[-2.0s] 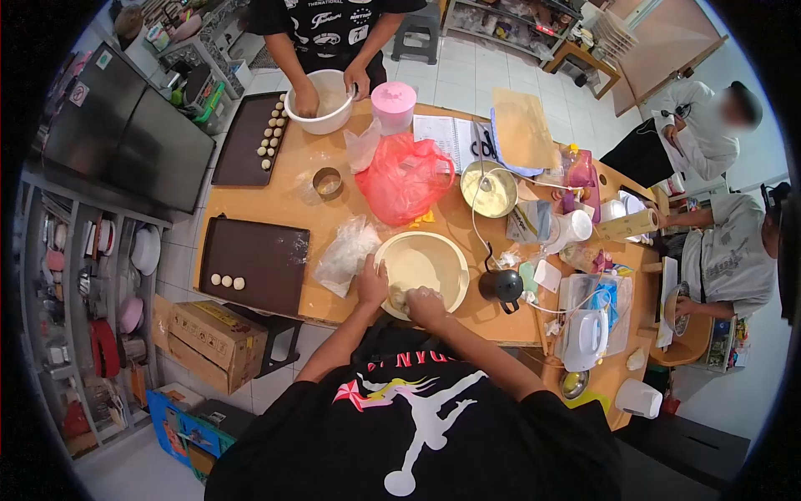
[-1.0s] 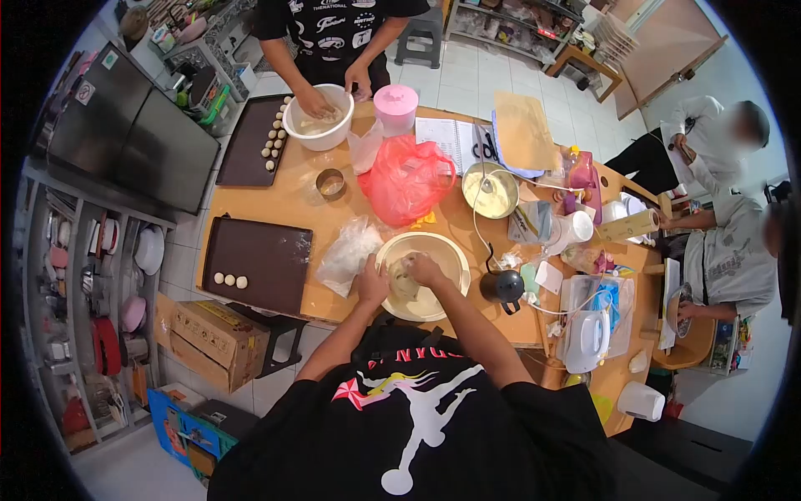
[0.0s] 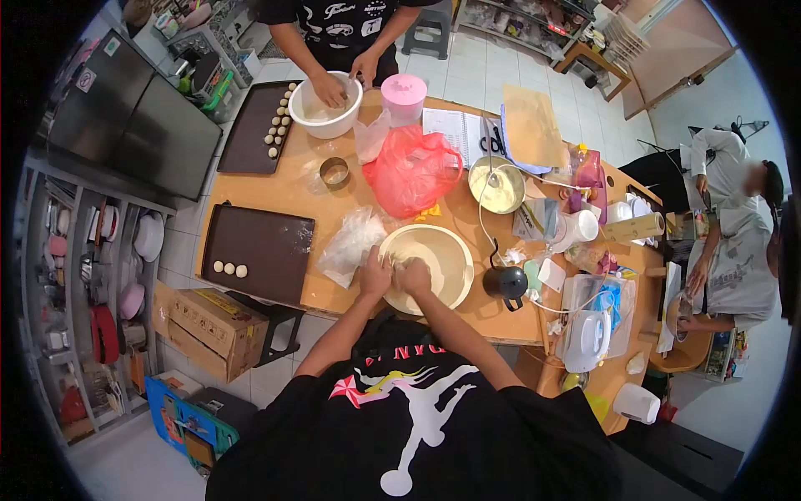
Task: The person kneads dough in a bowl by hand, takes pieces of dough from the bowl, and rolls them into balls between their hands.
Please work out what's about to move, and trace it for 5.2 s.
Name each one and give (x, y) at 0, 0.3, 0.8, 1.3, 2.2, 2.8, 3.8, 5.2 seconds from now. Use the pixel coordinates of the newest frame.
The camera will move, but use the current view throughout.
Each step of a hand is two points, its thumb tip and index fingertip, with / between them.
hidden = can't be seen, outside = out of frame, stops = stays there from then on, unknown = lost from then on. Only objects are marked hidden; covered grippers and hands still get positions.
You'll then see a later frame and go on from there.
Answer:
lump of pale dough: (400, 267) (411, 266) (403, 280) (403, 288) (413, 262) (416, 255) (440, 269) (430, 266)
right hand: (399, 264)/(404, 270) (424, 256)/(414, 258) (405, 284)/(407, 271) (415, 300)/(417, 295) (418, 271)/(431, 247) (409, 265)/(425, 247) (438, 281)/(441, 270) (420, 284)/(429, 281)

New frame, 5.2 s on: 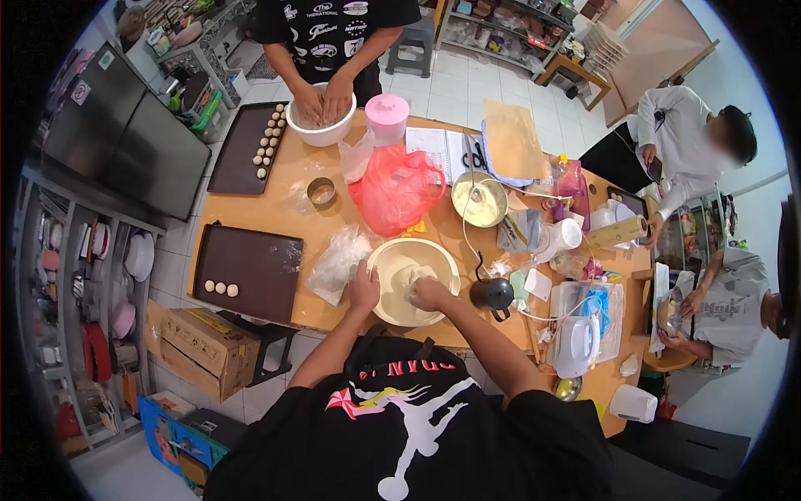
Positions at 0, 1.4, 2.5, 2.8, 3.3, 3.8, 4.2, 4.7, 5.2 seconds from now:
lump of pale dough: (417, 281) (408, 290) (403, 283) (400, 293) (395, 300) (403, 278) stops
right hand: (408, 299)/(416, 296) (420, 297)/(415, 290) (409, 269)/(410, 263) (404, 299)/(401, 289) (396, 309)/(403, 305) (422, 263)/(413, 264) (405, 285)/(405, 296) (401, 268)/(392, 276) (397, 265)/(403, 264)

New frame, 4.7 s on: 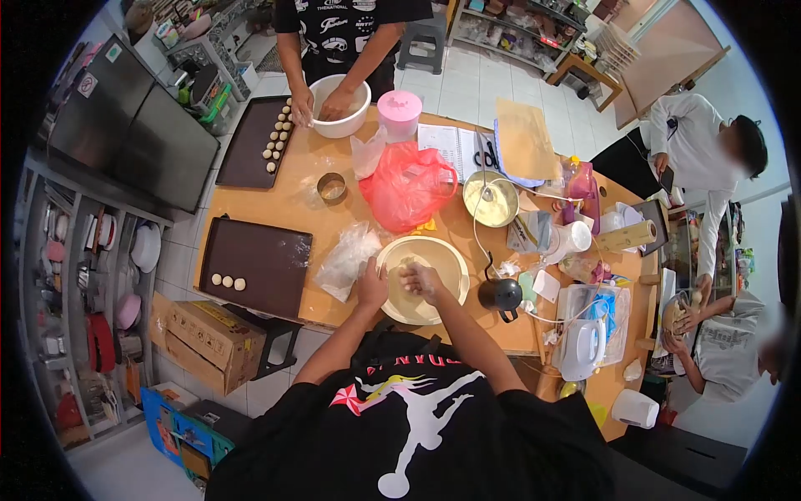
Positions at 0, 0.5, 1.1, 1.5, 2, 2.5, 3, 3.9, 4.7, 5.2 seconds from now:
lump of pale dough: (411, 272) (409, 275) (404, 304) (413, 282) (424, 276) (405, 290) (403, 270) (428, 288) (409, 289) (423, 274)
right hand: (410, 266)/(401, 273) (407, 263)/(412, 262) (398, 313)/(400, 299) (402, 275)/(410, 276) (419, 276)/(424, 274) (395, 294)/(399, 285) (396, 270)/(402, 272) (420, 295)/(422, 281) (403, 292)/(415, 279) (420, 283)/(427, 272)

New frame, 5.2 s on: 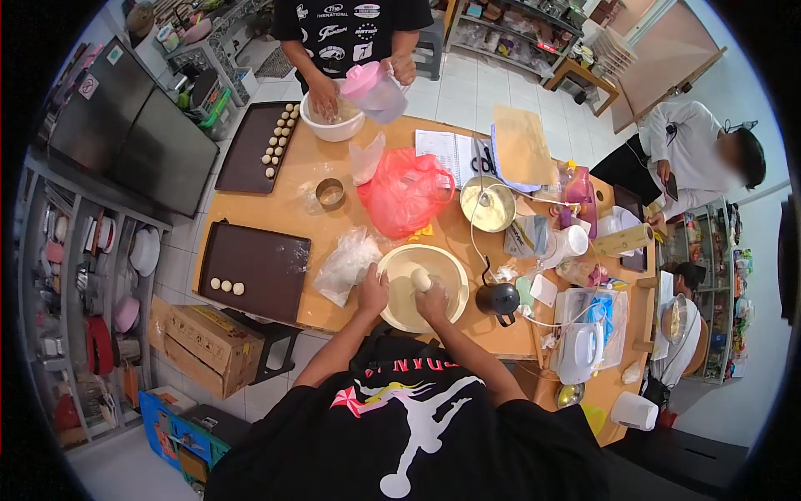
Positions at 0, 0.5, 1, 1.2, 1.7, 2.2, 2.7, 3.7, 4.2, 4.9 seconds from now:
lump of pale dough: (421, 279) (414, 290) (412, 288) (403, 296) (409, 280) (414, 277) (438, 277) (423, 294) (414, 294) (419, 279)
right hand: (418, 288)/(425, 277) (411, 302)/(422, 272) (409, 298)/(417, 263) (406, 308)/(408, 280) (400, 286)/(415, 277) (407, 283)/(416, 274) (417, 274)/(427, 269) (415, 297)/(422, 292) (408, 291)/(419, 280) (407, 277)/(412, 269)

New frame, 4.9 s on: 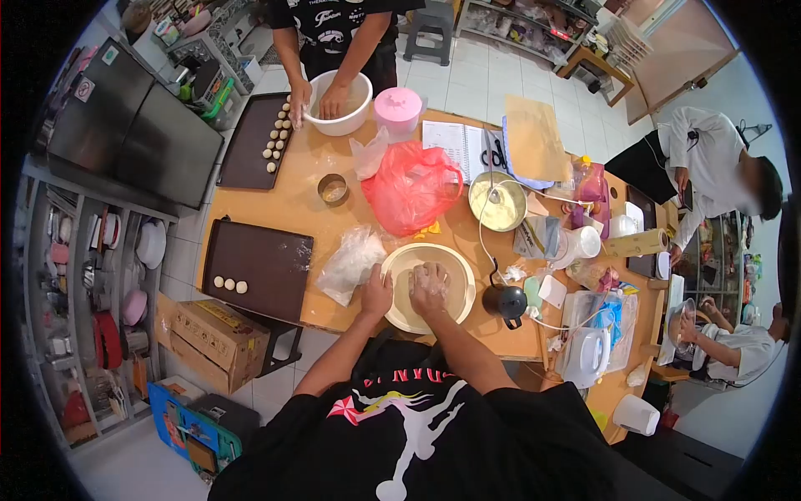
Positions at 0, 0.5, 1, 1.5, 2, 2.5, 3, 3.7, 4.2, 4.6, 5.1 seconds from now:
lump of pale dough: (424, 281) (435, 274) (426, 296) (405, 295) (414, 285) (417, 280) (406, 310) (408, 280) (415, 281) (406, 308) (404, 302)
right hand: (412, 278)/(417, 270) (425, 267)/(429, 260) (425, 300)/(423, 297) (397, 299)/(402, 297) (419, 269)/(413, 271) (420, 267)/(423, 268) (416, 319)/(418, 315) (405, 282)/(414, 279) (431, 270)/(432, 266) (414, 312)/(416, 302) (407, 309)/(411, 303)

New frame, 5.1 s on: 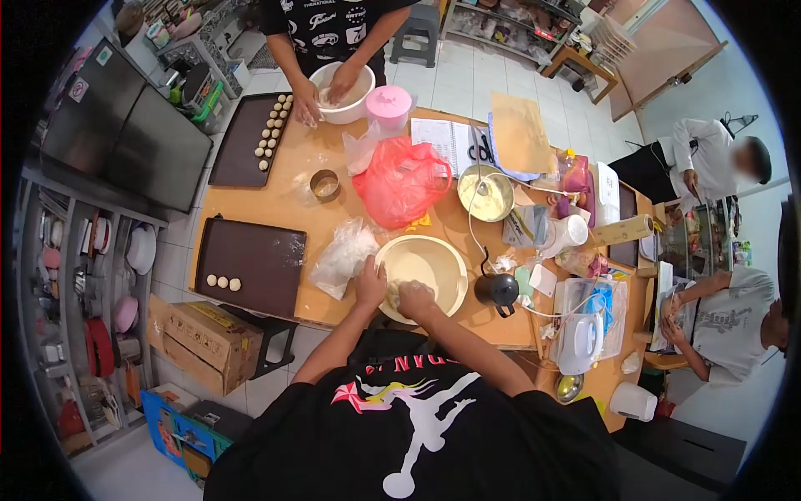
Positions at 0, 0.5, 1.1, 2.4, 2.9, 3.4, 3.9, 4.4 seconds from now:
lump of pale dough: (398, 293) (407, 270) (400, 276) (406, 268) (405, 267) (413, 277) stops
right hand: (401, 300)/(405, 294) (407, 270)/(404, 275) (400, 272)/(399, 267) (417, 258)/(414, 263) (406, 287)/(408, 270) (418, 279)/(425, 284) (427, 269)/(438, 267) (404, 275)/(405, 264)

